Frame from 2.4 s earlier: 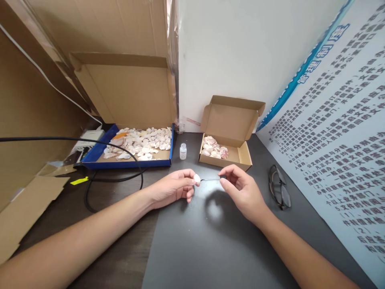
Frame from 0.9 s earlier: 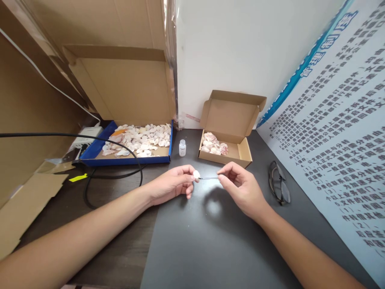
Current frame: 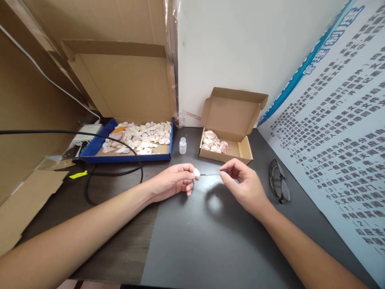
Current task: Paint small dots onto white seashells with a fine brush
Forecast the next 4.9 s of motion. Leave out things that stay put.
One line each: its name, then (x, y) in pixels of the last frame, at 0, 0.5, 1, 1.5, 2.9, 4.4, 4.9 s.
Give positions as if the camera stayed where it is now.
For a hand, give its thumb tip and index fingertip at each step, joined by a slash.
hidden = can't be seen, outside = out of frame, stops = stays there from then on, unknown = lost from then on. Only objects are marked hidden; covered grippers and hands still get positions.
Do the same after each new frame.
left hand: (199, 178)/(197, 178) (199, 180)/(196, 180) (199, 181)/(195, 181) (199, 183)/(195, 182) (203, 183)/(198, 182) (203, 184)/(198, 183) (201, 181)/(199, 181)

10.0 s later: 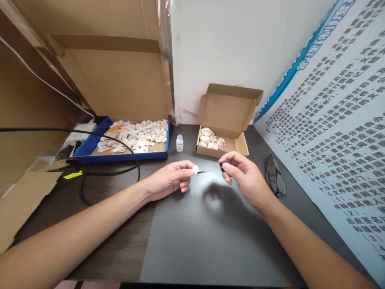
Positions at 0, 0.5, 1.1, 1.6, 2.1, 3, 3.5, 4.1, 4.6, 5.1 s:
fine brush with black cap handle: (211, 170) (211, 170) (212, 168) (211, 174) (207, 174) (210, 170) (209, 169) (210, 163) (190, 133) (188, 137)
right hand: (220, 165)/(219, 166) (219, 166)/(220, 167) (219, 166)/(222, 165) (218, 171)/(224, 171) (214, 173)/(220, 172) (218, 165)/(223, 166) (215, 168)/(221, 168) (219, 163)/(221, 165) (193, 132)/(197, 133) (191, 137)/(194, 137)

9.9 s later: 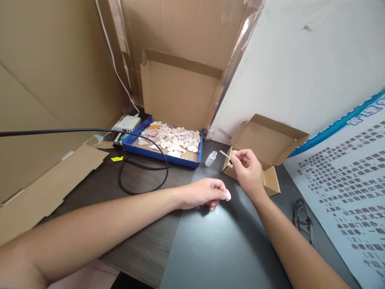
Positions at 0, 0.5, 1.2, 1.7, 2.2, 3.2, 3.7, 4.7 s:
right hand: (231, 156)/(235, 159) (225, 161)/(231, 158) (223, 163)/(224, 164) (226, 166)/(225, 166) (227, 163)/(227, 163) (225, 165)/(223, 166) (228, 166)/(228, 167) (223, 162)/(226, 162)

